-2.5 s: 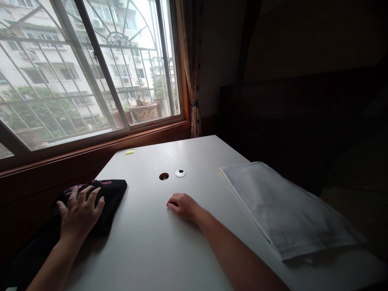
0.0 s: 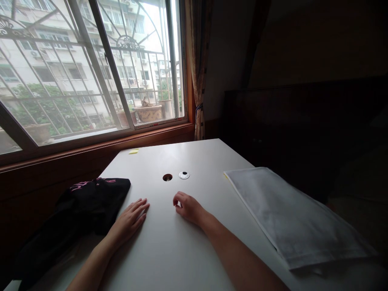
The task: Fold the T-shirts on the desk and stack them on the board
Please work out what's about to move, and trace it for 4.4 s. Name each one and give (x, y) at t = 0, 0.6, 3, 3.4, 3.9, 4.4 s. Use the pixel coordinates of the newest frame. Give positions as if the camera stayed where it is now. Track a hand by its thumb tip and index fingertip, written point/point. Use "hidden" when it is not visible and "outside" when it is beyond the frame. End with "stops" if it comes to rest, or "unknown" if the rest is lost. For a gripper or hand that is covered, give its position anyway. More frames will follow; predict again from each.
white T-shirt: (291, 217) (291, 217) (272, 214) (269, 215) (175, 174) (181, 196)
left hand: (145, 216)/(150, 205) (145, 216)/(150, 206) (144, 217)/(150, 206) (144, 218)/(149, 207) (141, 217)/(146, 209) (142, 218)/(144, 199)
right hand: (180, 207)/(175, 206) (178, 204)/(174, 205) (263, 184)/(262, 188) (234, 163)/(235, 166) (212, 96)/(215, 93) (218, 147)/(221, 147)

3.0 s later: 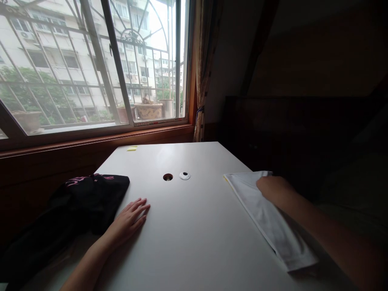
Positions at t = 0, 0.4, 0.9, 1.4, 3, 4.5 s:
white T-shirt: (273, 218) (276, 219) (198, 175) (189, 197) (187, 234) (185, 234)
left hand: (145, 217)/(151, 206) (145, 217)/(150, 206) (142, 216)/(147, 209) (145, 218)/(146, 198) (118, 196)/(117, 193) (153, 214)/(152, 218)
right hand: (264, 188)/(264, 192) (240, 167)/(241, 169) (236, 99)/(239, 96) (226, 150)/(229, 150) (243, 189)/(244, 187) (211, 214)/(210, 216)

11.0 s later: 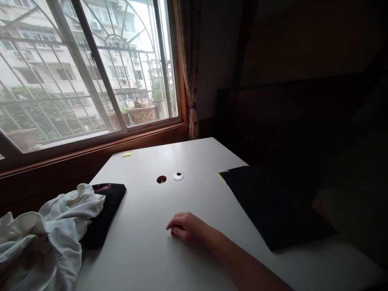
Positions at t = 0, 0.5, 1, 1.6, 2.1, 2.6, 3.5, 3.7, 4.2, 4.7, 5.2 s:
black Nike T-shirt: (274, 209) (274, 209) (274, 209) (274, 209) (274, 209) (276, 207) (253, 214) (217, 224) (188, 232) (182, 235) (175, 236)
right hand: (175, 232)/(167, 232) (174, 232)/(166, 232) (174, 232)/(166, 232) (176, 234)/(168, 234) (218, 182)/(214, 179) (241, 188)/(241, 187) (210, 186)/(209, 186) (185, 212)/(185, 211) (180, 256)/(176, 249) (188, 207)/(187, 199) (184, 203)/(186, 207)

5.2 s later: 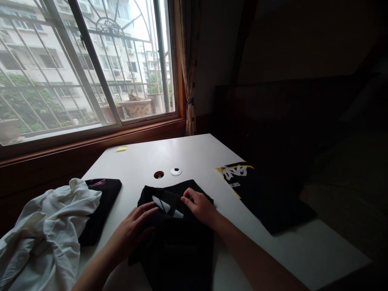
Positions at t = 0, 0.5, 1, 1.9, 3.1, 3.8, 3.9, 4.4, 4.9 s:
black Nike T-shirt: (176, 230) (174, 220) (170, 222) (173, 243) (180, 228) (181, 230) (181, 230) (183, 230) (182, 234)
left hand: (150, 224)/(157, 210) (136, 215)/(139, 216) unknown
right hand: (184, 198)/(186, 201) (201, 179)/(202, 183) (242, 169)/(241, 174) (182, 209)/(180, 200) (198, 186)/(195, 186) (191, 207)/(189, 209) (191, 205)/(189, 207) (197, 194)/(194, 191) (177, 209)/(175, 210)

